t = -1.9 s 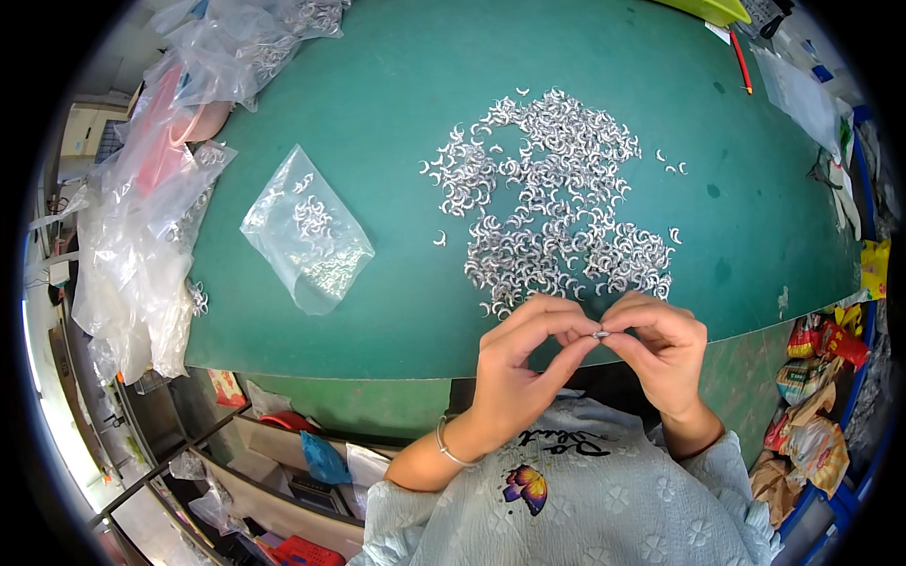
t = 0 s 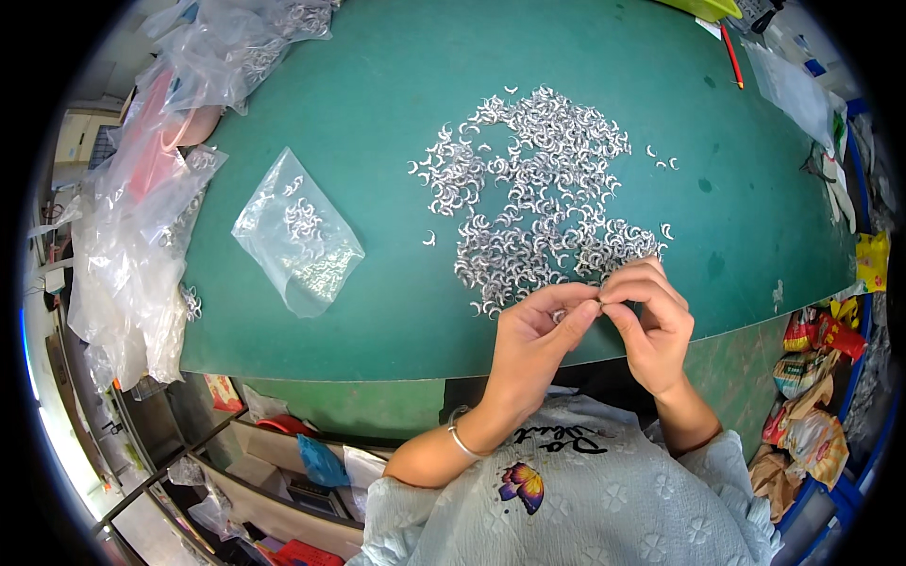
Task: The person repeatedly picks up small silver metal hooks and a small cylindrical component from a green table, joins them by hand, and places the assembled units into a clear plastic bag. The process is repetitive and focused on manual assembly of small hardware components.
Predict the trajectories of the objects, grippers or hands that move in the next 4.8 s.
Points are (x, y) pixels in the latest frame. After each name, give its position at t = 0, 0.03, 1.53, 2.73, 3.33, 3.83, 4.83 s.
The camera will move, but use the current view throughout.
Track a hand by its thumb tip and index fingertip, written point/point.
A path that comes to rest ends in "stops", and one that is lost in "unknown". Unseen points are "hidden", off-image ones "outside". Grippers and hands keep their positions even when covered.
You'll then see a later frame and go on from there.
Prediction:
small curved silver hook: (600, 301) (600, 301) (616, 341) hidden hidden hidden hidden
small curved silver hook: hidden hidden hidden (623, 255) (609, 323) (608, 333) (617, 343)
left hand: (589, 310)/(593, 291) (590, 311)/(593, 292) (600, 353)/(603, 336) (578, 317)/(586, 300) (595, 334)/(598, 314) (597, 345)/(599, 326) (602, 353)/(610, 333)
right hand: (602, 306)/(609, 299) (603, 307)/(609, 300) (612, 341)/(618, 329) (634, 257)/(635, 253) (610, 327)/(615, 313) (612, 337)/(618, 322) (614, 342)/(625, 331)

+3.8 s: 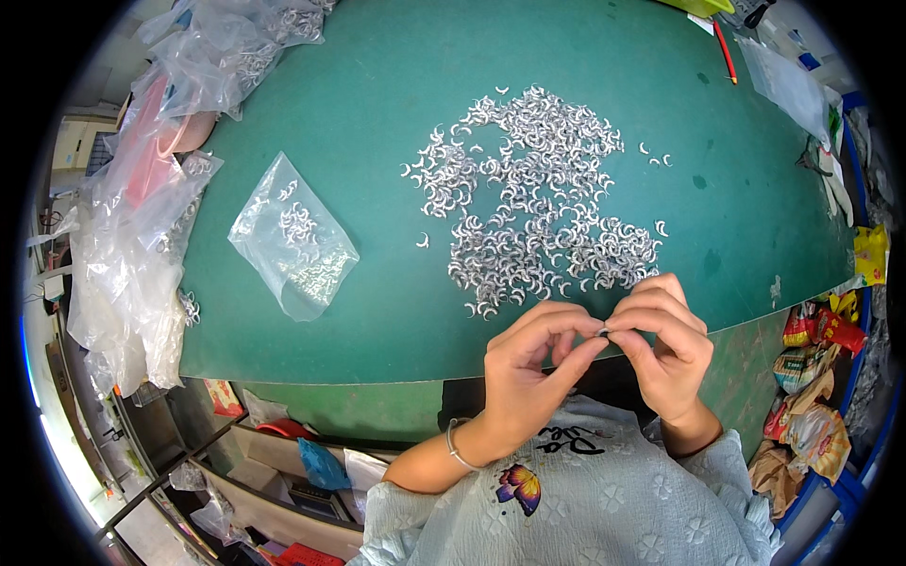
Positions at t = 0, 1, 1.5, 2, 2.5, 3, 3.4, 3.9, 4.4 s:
small curved silver hook: (603, 333) (612, 342) (576, 340) hidden hidden hidden hidden hidden hidden
small curved silver hook: hidden hidden hidden hidden (603, 297) (613, 318) (618, 327) (634, 326) (636, 321)
handful of silver hooks: hidden (565, 341) (560, 335) (557, 320) (553, 305) (558, 314) (563, 322) (569, 334) (573, 339)
left hand: (592, 345)/(593, 325) (597, 352)/(604, 332) (573, 334)/(583, 327) (567, 315)/(579, 307) (595, 314)/(595, 281) (599, 330)/(606, 309) (600, 341)/(608, 321) (591, 348)/(578, 268) (585, 347)/(591, 277)
right hand: (607, 336)/(612, 321) (609, 341)/(620, 330) (607, 264)/(611, 250) (608, 264)/(612, 253) (605, 304)/(608, 291) (610, 324)/(614, 310) (613, 332)/(617, 317) (629, 330)/(634, 313) (633, 326)/(639, 314)

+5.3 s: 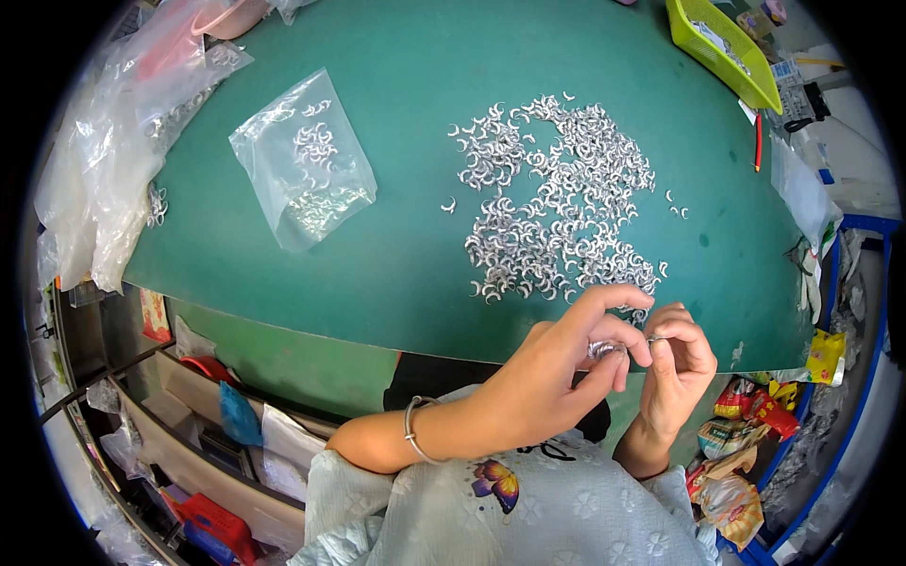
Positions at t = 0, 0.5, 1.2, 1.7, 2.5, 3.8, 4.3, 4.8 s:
small curved silver hook: (654, 340) (656, 344) (658, 363) (654, 372) (633, 364) (705, 286) (718, 281) (718, 281)
small curved silver hook: hidden hidden hidden hidden hidden hidden (703, 316) (647, 374)
handful of silver hooks: (603, 350) (603, 353) (601, 363) (588, 365) (586, 349) (560, 327) (572, 334) (582, 346)
left hand: (611, 361)/(639, 298) (617, 364)/(645, 305) (620, 373)/(643, 330) (613, 371)/(637, 368) (613, 377)/(633, 353) (592, 335)/(602, 317) (604, 351)/(612, 326) (624, 378)/(642, 361)
right hand: (648, 341)/(656, 330) (649, 345)/(657, 334) (648, 362)/(658, 354) (641, 372)/(654, 361) (628, 368)/(642, 354) (706, 297)/(707, 293) (708, 317)/(712, 310) (640, 379)/(660, 367)

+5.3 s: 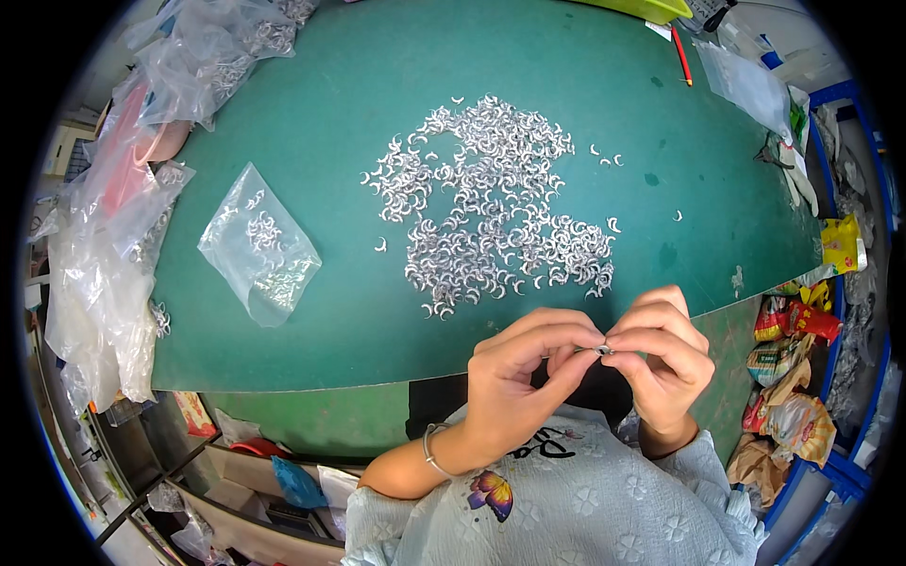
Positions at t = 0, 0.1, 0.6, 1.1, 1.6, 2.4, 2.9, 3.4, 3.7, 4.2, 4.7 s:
small curved silver hook: (604, 350) (602, 345) (568, 336) hidden hidden hidden hidden hidden hidden hidden hidden
small curved silver hook: hidden hidden hidden (598, 252) (575, 315) (580, 325) (585, 331) (589, 335) (594, 330) (561, 329) hidden
handful of silver hooks: (543, 345) (545, 347) (535, 331) (527, 318) (527, 324) hidden hidden hidden (549, 334) (536, 335) (524, 336)
left hand: (582, 356)/(593, 335) (580, 354)/(589, 336) (557, 324)/(563, 326) (548, 321)/(555, 301) (566, 327)/(567, 305) (567, 336)/(571, 316) (574, 341)/(577, 319) (578, 346)/(579, 326) (572, 339)/(582, 327) (548, 331)/(557, 333) (509, 334)/(512, 328)
right hand: (597, 356)/(611, 338) (593, 354)/(608, 336) (605, 258)/(612, 241) (601, 260)/(600, 251) (573, 319)/(576, 303) (579, 331)/(584, 319) (578, 342)/(587, 326) (581, 343)/(591, 326) (584, 336)/(593, 323) (580, 266)/(583, 251) (567, 252)/(569, 246)

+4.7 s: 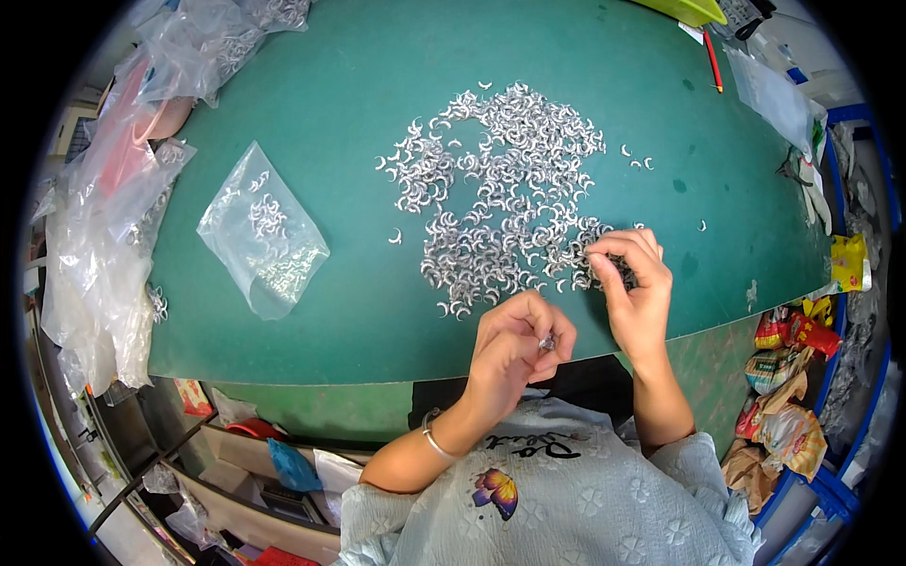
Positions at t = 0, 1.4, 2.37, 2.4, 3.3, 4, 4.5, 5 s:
small curved silver hook: hidden hidden (617, 257) (614, 255) (603, 318) (606, 331) (606, 336) (612, 337)
left hand: (531, 341)/(534, 335) (543, 304)/(556, 288) (573, 302)/(581, 288) (571, 302)/(580, 287) (588, 325)/(595, 306) (593, 343)/(599, 318) (594, 345)/(599, 323) (600, 347)/(608, 329)
right hand: (593, 256)/(595, 249) (723, 230)/(725, 228) (622, 261)/(626, 254) (622, 259)/(626, 253) (598, 333)/(611, 309) (607, 335)/(621, 323) (603, 339)/(617, 327) (611, 339)/(625, 328)

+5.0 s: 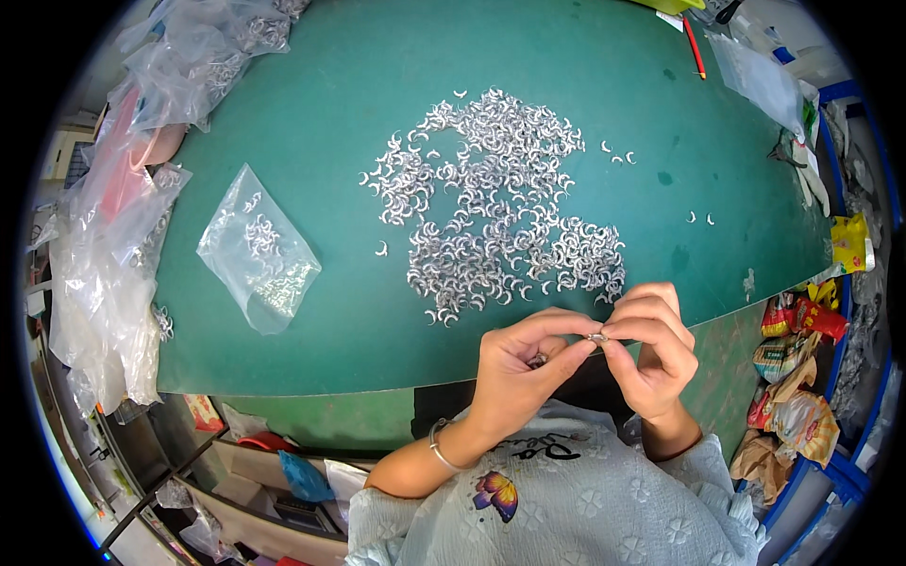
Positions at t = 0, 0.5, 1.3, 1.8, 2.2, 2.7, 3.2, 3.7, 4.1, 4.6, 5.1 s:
small curved silver hook: (597, 337) (602, 339) (553, 340) hidden hidden hidden hidden hidden hidden hidden hidden
small curved silver hook: hidden hidden hidden (615, 261) (597, 294) (585, 318) (592, 329) (594, 336) (576, 333) hidden hidden
small curved silver hook: hidden hidden hidden hidden hidden hidden hidden hidden hidden (609, 282) (595, 345)
handful of silver hooks: (538, 359) (536, 358) (532, 356) (532, 348) (532, 342) (532, 335) (532, 348) (537, 351) (535, 372) (541, 324) (553, 337)
left hand: (586, 347)/(592, 329) (588, 347)/(592, 334) (547, 320)/(550, 333) (551, 312)/(574, 308) (559, 312)/(571, 298) (575, 331)/(576, 314) (584, 340)/(584, 326) (584, 348)/(583, 335) (567, 331)/(565, 337) (569, 314)/(582, 315) (582, 341)/(591, 328)
right hand: (596, 339)/(609, 327) (606, 339)/(605, 336) (622, 266)/(630, 243) (621, 267)/(625, 258) (602, 301)/(606, 290) (591, 322)/(601, 302) (593, 332)/(605, 312) (595, 339)/(603, 324) (626, 276)/(631, 264) (613, 284)/(616, 274) (602, 342)/(598, 327)

